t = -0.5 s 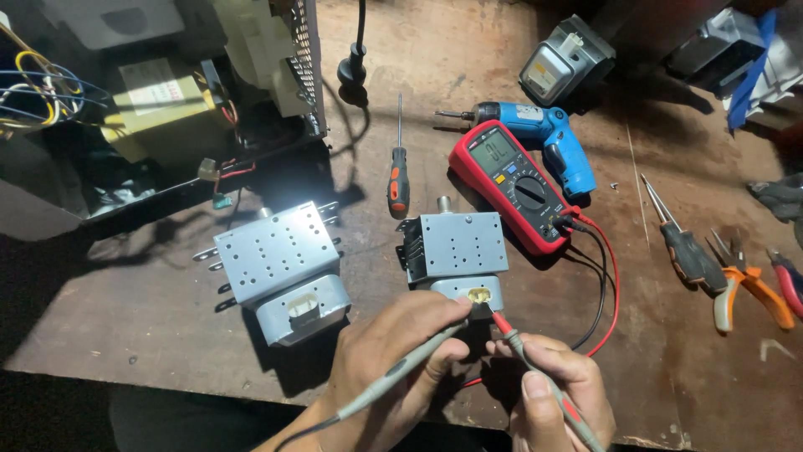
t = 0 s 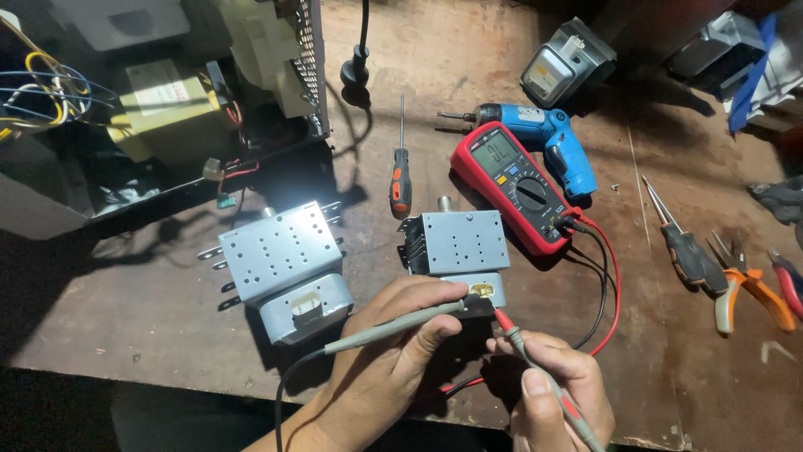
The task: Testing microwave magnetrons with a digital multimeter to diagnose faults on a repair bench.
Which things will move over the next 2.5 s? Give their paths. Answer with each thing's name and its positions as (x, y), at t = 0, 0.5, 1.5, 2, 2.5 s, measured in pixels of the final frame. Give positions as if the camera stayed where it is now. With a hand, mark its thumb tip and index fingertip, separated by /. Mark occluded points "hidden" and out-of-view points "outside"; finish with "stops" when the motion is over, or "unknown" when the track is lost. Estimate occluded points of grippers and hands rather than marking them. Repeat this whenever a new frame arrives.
grey multimeter probe with black lead: (395, 326) (395, 346) (381, 351) (382, 353) (395, 371)
red-tipped multimeter probe with red lead: (546, 383) (584, 371) (560, 293) stops
left hand: (452, 322)/(463, 290) (451, 339)/(462, 299) (433, 341)/(450, 295) (437, 342)/(449, 300) (450, 339)/(452, 312)
right hand: (530, 375)/(526, 346) (583, 373)/(569, 343) (559, 290)/(540, 285) stops

